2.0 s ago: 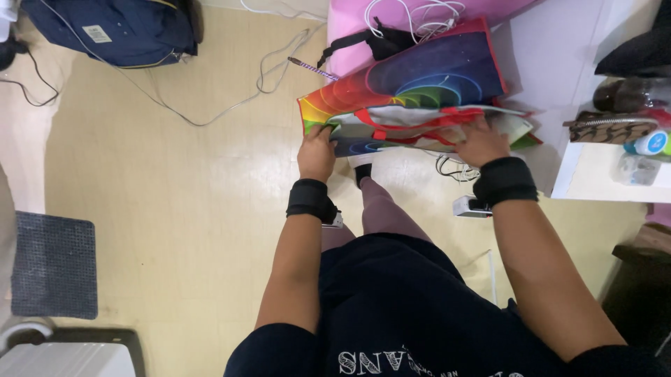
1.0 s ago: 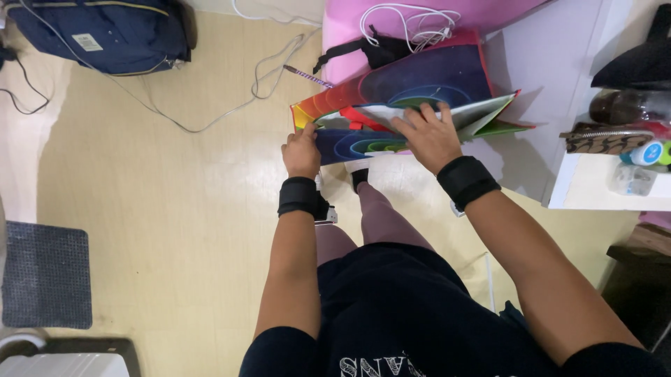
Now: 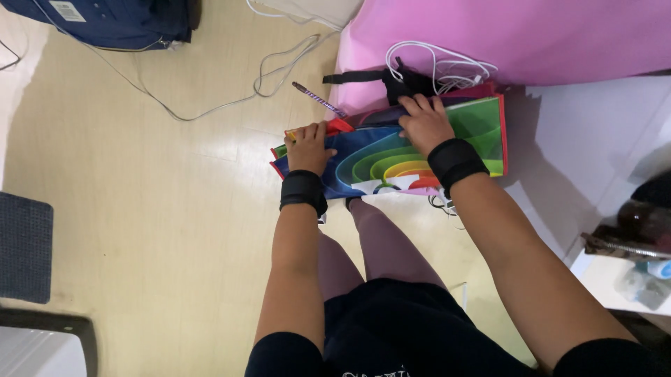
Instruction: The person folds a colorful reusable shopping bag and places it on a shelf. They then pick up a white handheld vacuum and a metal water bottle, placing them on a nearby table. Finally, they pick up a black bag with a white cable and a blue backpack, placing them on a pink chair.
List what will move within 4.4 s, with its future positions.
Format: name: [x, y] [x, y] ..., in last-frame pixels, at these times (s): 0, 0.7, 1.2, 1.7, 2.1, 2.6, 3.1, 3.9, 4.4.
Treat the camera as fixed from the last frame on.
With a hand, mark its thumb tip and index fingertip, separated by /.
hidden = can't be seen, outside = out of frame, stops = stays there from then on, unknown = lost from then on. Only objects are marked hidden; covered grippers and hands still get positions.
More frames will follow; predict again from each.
colorful reusable shopping bag: [390, 154] [383, 174] [347, 224] [345, 218] [337, 156] [335, 149] [335, 153] [264, 194] [268, 222]
left hand: [335, 152]/[322, 120] [323, 175]/[318, 164] [279, 242]/[284, 223] [254, 241]/[266, 228] [253, 213]/[256, 188] [318, 236]/[314, 198] [263, 220]/[229, 181] [196, 266]/[164, 219] [217, 242]/[208, 224]
right hand: [403, 135]/[406, 128] [404, 172]/[406, 158] [396, 220]/[392, 203] [394, 232]/[388, 208] [389, 174]/[395, 155] [360, 180]/[357, 149] [372, 176]/[365, 153] [319, 200]/[312, 166] [328, 208]/[371, 169]

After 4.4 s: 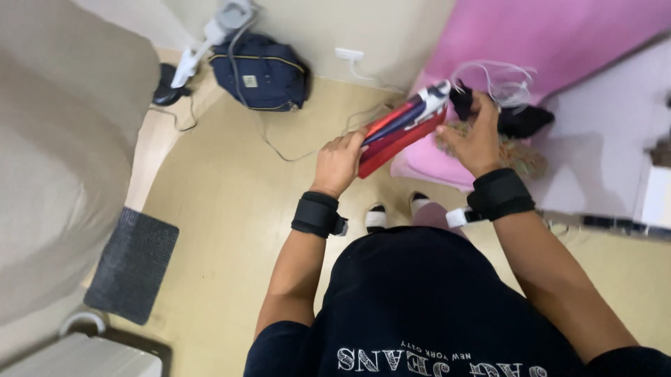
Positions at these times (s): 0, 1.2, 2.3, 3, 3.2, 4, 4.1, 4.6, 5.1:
colorful reusable shopping bag: [404, 126] [643, 246] outside outside outside outside outside outside outside
left hand: [363, 147]/[363, 127] [481, 223]/[483, 189] [556, 285]/[554, 276] [666, 315]/outside outside outside outside outside outside
right hand: [440, 130]/[474, 93] [529, 234]/[526, 218] [644, 322]/outside outside outside outside outside outside outside

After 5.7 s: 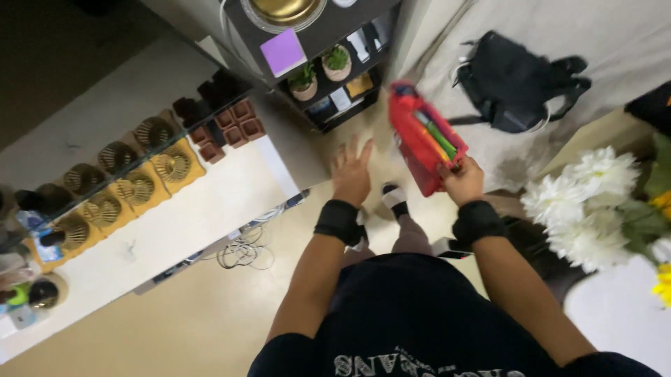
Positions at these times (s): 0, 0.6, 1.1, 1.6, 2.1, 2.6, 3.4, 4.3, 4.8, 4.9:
colorful reusable shopping bag: [425, 136] outside outside outside outside [465, 22] [379, 109] hidden hidden hidden
left hand: [362, 171]/[371, 141] [373, 166]/[374, 152] [395, 105]/[401, 87] [458, 31]/outside [465, 37]/[474, 0] [455, 75]/[461, 62] [286, 245]/[287, 232] [117, 370]/[110, 363] outside outside
right hand: [440, 165]/[446, 159] [456, 65]/[464, 58] [450, 41]/[461, 35] [470, 8]/[479, 1] [461, 16]/outside [449, 79]/[449, 62] [333, 193]/[329, 190] [119, 275]/[118, 271] [2, 313]/[7, 307] outside

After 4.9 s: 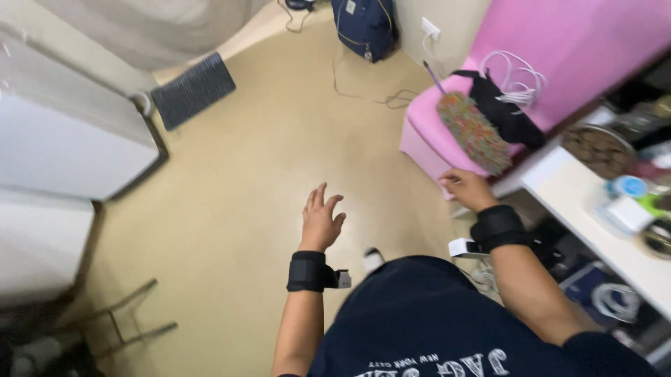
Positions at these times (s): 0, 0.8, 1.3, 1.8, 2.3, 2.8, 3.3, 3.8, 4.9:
white handheld stick vacuum: hidden outside outside outside outside outside outside outside [437, 68]
left hand: [343, 217]/[340, 198] [281, 134]/[281, 126] [255, 78]/[256, 70] [266, 39]/[269, 33] [271, 35]/[273, 33] [273, 36]/[274, 36] outside outside [424, 58]/[431, 49]
right hand: [442, 182]/[439, 180] [380, 74]/[383, 72] [364, 26]/[372, 18] outside outside outside outside outside [447, 26]/[438, 15]

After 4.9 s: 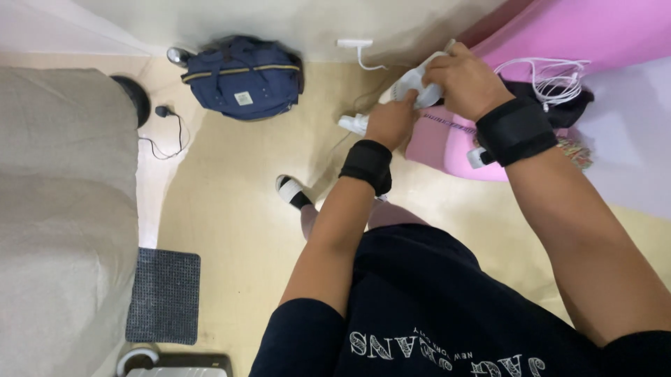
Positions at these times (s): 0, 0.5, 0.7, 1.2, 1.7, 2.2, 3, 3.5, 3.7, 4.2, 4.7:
white handheld stick vacuum: [411, 86] [428, 70] [431, 57] [436, 39] [464, 53] stops
metal water bottle: [178, 57] [178, 57] [178, 57] [178, 57] [178, 57] [178, 57] [178, 57] [178, 57] [178, 57] [178, 57] [132, 82]
left hand: [419, 114]/[414, 96] [363, 140]/[361, 125] [344, 141]/[340, 129] [327, 150]/[323, 138] [292, 159]/[289, 148] [217, 186]/[211, 176] [42, 154]/outside [102, 143]/[85, 135] [95, 138]/[74, 129] [103, 127]/[91, 119] [124, 140]/[116, 133]
right hand: [447, 88]/[427, 83] [472, 42]/[463, 47] [481, 21]/[480, 22] [477, 14]/outside [412, 59]/[417, 32] [275, 119]/[277, 110] [139, 125]/[138, 104] [130, 100]/[137, 81] [137, 96]/[147, 75] [135, 86]/[145, 61] [149, 87]/[153, 67]

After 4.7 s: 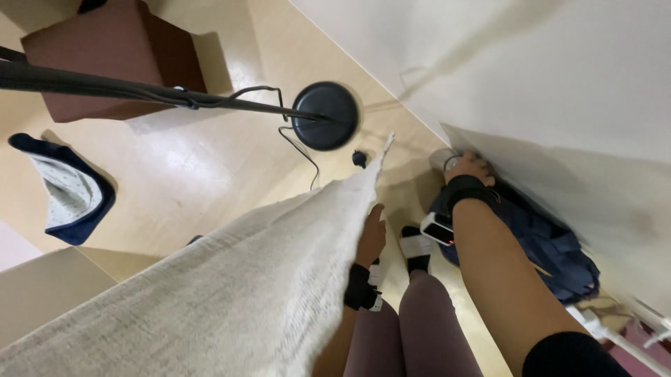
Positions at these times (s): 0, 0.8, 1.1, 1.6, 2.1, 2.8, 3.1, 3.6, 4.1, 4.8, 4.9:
metal water bottle: [447, 161] [446, 172] [437, 216] [495, 296] [526, 363] outside outside outside outside outside outside
left hand: [382, 225]/[379, 205] [424, 311]/[432, 277] outside outside outside outside outside outside outside outside outside
right hand: [447, 170]/[474, 154] [498, 291]/[533, 269] outside outside outside outside outside outside outside outside outside

